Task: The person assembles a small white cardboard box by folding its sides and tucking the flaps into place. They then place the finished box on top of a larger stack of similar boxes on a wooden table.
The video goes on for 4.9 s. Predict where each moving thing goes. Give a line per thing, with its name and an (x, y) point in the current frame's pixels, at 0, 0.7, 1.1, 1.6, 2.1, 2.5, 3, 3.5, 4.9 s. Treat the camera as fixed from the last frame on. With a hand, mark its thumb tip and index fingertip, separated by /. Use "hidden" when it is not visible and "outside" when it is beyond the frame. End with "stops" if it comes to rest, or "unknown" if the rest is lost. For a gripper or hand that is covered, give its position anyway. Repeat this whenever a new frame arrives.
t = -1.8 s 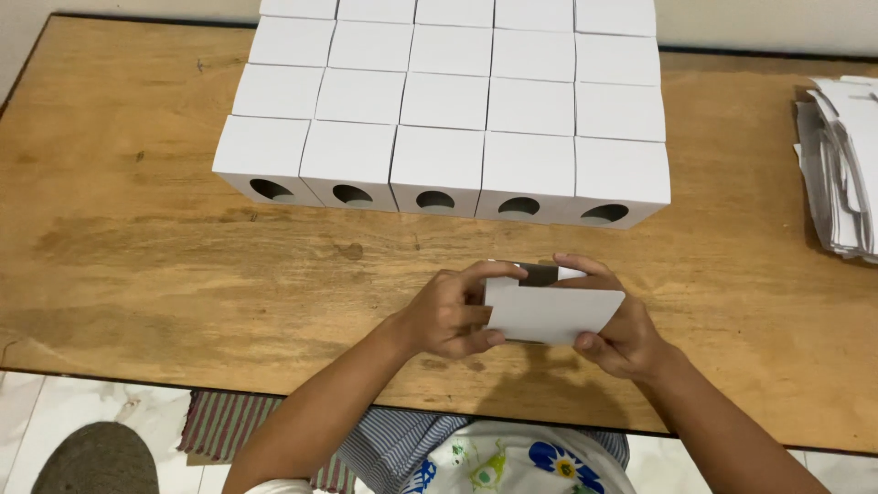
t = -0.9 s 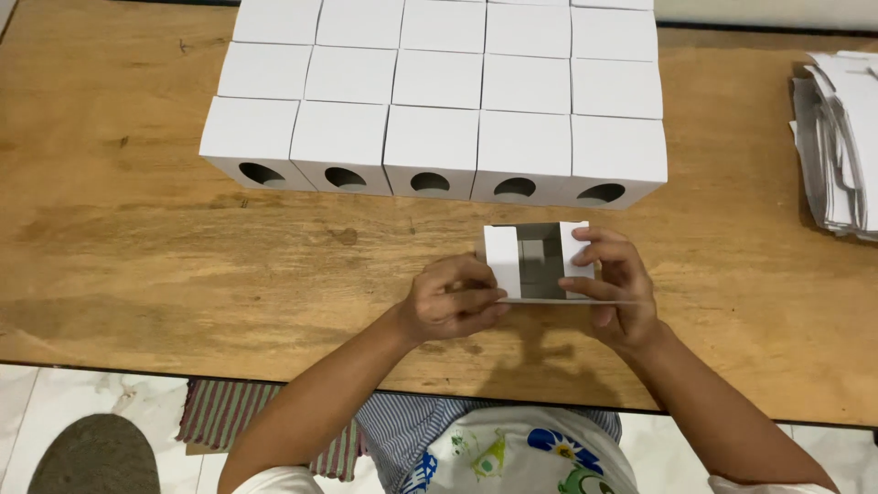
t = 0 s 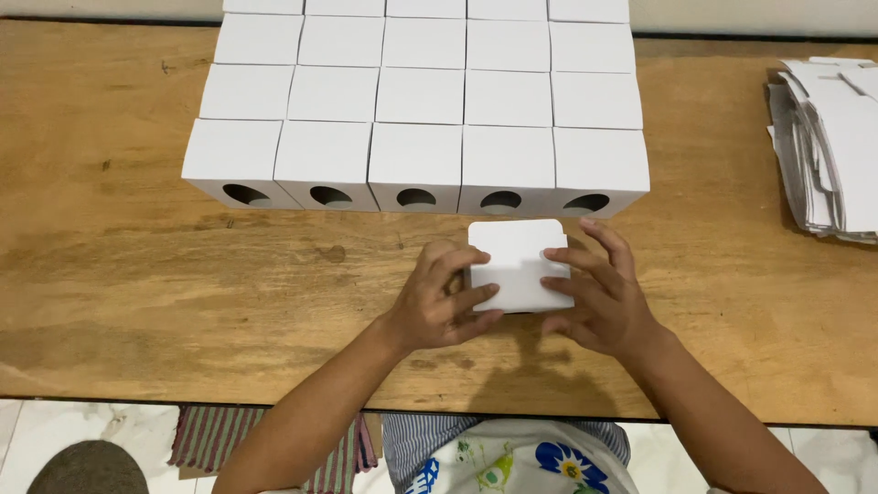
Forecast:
small white cardboard box: (520, 268) (519, 259) (522, 258) (522, 257) (521, 258) (520, 257) (526, 260) (538, 251) (541, 262)
left hand: (503, 316)/(494, 294) (514, 307)/(503, 302) (522, 306)/(516, 301) (532, 302)/(525, 305) (506, 312)/(506, 263) (504, 311)/(503, 253) (507, 331)/(498, 255) (505, 285)/(506, 276) (522, 298)/(529, 269)
right hand: (539, 330)/(544, 278) (557, 297)/(553, 293) (548, 300)/(543, 295) (543, 301)/(540, 298) (548, 301)/(536, 302) (547, 297)/(545, 291) (561, 283)/(559, 274) (544, 310)/(557, 230) (552, 297)/(546, 292)

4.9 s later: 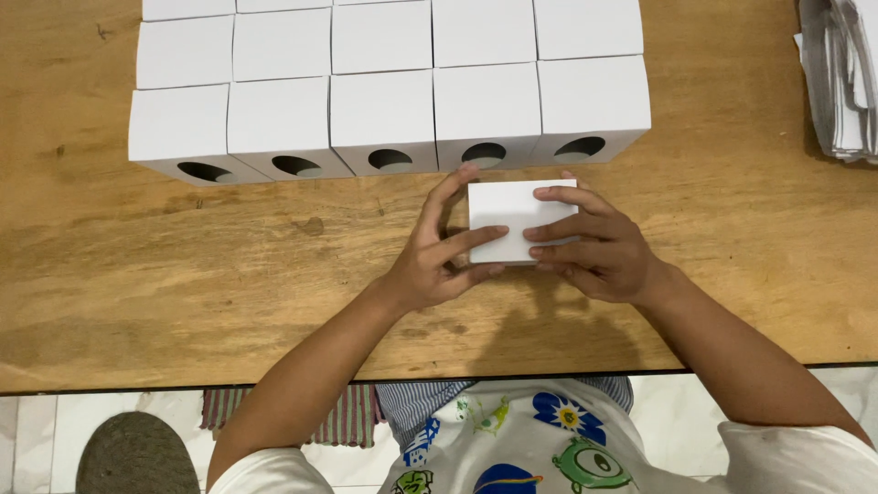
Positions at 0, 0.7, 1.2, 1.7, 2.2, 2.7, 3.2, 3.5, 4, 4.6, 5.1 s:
small white cardboard box: (523, 222) (524, 230) (524, 235) (525, 235) (525, 233) (530, 230) (528, 232) (529, 230) (530, 229) (535, 231) (544, 220)
left hand: (505, 264)/(509, 232) (508, 281)/(496, 200) (503, 291)/(492, 203) (510, 294)/(495, 196) (509, 293)/(500, 197) (509, 298)/(505, 207) (515, 282)/(512, 222) (520, 278)/(510, 219) (518, 279)/(511, 217) (522, 288)/(515, 217) (522, 274)/(521, 208)
right hand: (537, 260)/(530, 255) (528, 269)/(525, 262) (529, 282)/(528, 265) (532, 277)/(534, 263) (535, 275)/(533, 271) (535, 270)/(533, 267) (526, 273)/(532, 272) (523, 271)/(536, 269) (519, 267)/(527, 268) (522, 273)/(533, 267) (530, 257)/(544, 257)

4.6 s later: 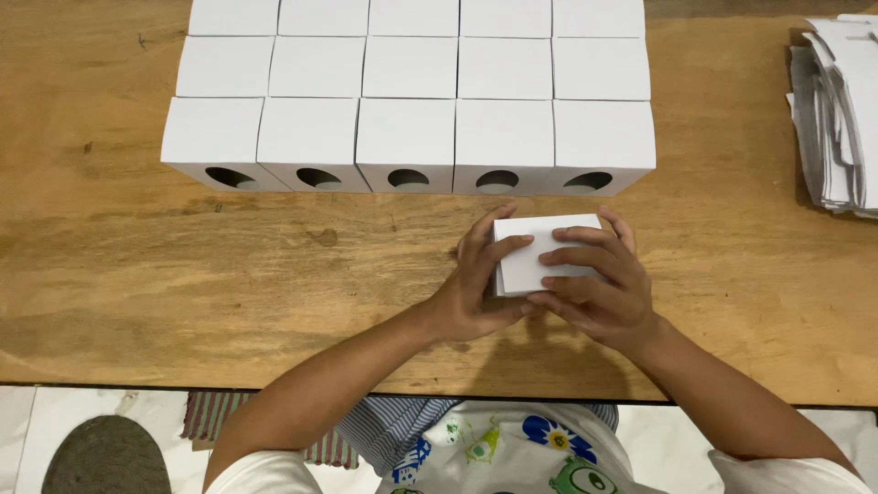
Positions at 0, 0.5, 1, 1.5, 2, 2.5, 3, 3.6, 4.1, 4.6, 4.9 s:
small white cardboard box: (547, 255) (556, 246) (559, 244) (546, 246) (542, 243) (544, 239) (534, 246) (533, 247) (530, 243) (513, 246) (497, 260)
left hand: (531, 309)/(530, 240) (531, 296)/(535, 232) (541, 303)/(538, 233) (520, 289)/(536, 247) (520, 286)/(535, 244) (516, 292)/(529, 250) (511, 277)/(500, 263) (505, 279)/(504, 251) (509, 273)/(507, 273) (504, 271)/(495, 226) (483, 289)/(476, 238)
right hand: (533, 294)/(545, 289) (542, 279)/(555, 281) (541, 281)/(551, 284) (536, 286)/(539, 290) (544, 287)/(545, 280) (555, 270)/(559, 270) (567, 297)/(573, 239) (582, 279)/(569, 249) (557, 284)/(557, 281) (542, 287)/(548, 274) (535, 304)/(541, 288)

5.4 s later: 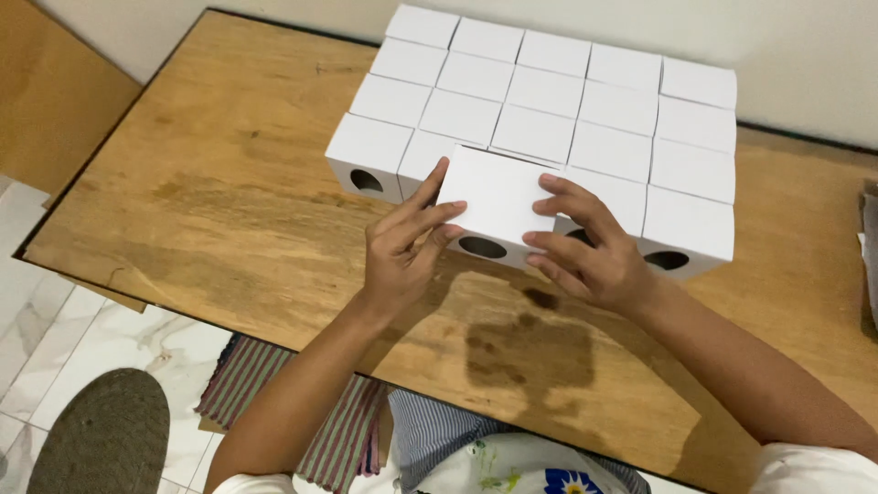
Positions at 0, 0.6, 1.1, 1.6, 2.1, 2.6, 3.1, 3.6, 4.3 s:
small white cardboard box: (499, 206) (447, 59) (427, 15) (430, 16) (429, 17) (429, 13) (457, 15) stops
left hand: (457, 229)/(464, 210) (405, 36)/outside outside outside outside outside outside (846, 261)/(870, 233) outside
right hand: (528, 255)/(525, 235) (449, 70)/(444, 49) (429, 2)/outside outside outside outside (513, 47)/(518, 23) (820, 261)/(841, 243) outside

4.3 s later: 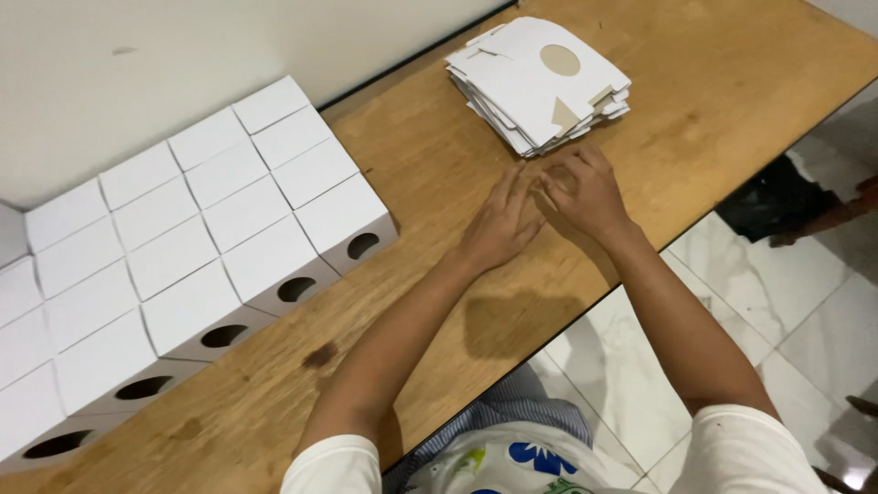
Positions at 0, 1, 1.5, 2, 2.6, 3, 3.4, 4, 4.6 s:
white die-cut box blank with oval hole: (542, 77) (516, 77) (467, 110) (466, 177) (275, 259) (154, 298) (63, 355) (74, 367) (99, 374)
left hand: (542, 221)/(535, 176) (539, 221)/(524, 167) (486, 195)/(478, 153) (462, 183)/(484, 156) (131, 292)/(258, 127) (207, 303)/(182, 239) (156, 330)/(70, 267) (143, 329)/(5, 285) (134, 316)/outside
right hand: (541, 177)/(545, 169) (534, 161)/(538, 153) (492, 197)/(497, 186) (495, 198)/(497, 187) (353, 265)/(350, 126) (244, 258)/(272, 156) (185, 319)/(170, 170) (192, 310)/(153, 172) (205, 302)/(169, 246)

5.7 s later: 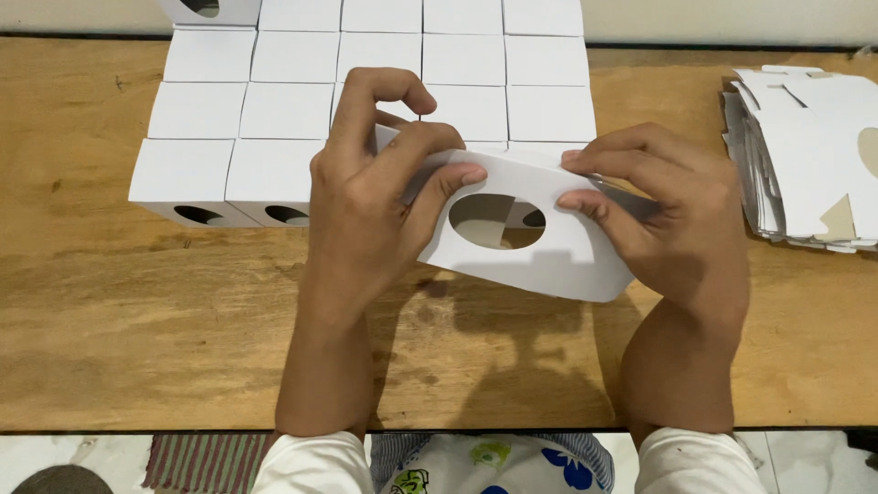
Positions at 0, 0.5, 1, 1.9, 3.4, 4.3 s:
white die-cut box blank with oval hole: (514, 220) (527, 207) (534, 207) (535, 214) (539, 221) (534, 228)
left hand: (479, 151)/(449, 149) (491, 154)/(461, 141) (497, 154)/(468, 140) (511, 162)/(484, 151) (526, 171)/(509, 167) (529, 178)/(515, 175)
right hand: (560, 188)/(572, 168) (599, 153)/(666, 120) (600, 144)/(688, 127) (585, 150)/(665, 147) (551, 158)/(616, 205) (550, 168)/(607, 208)

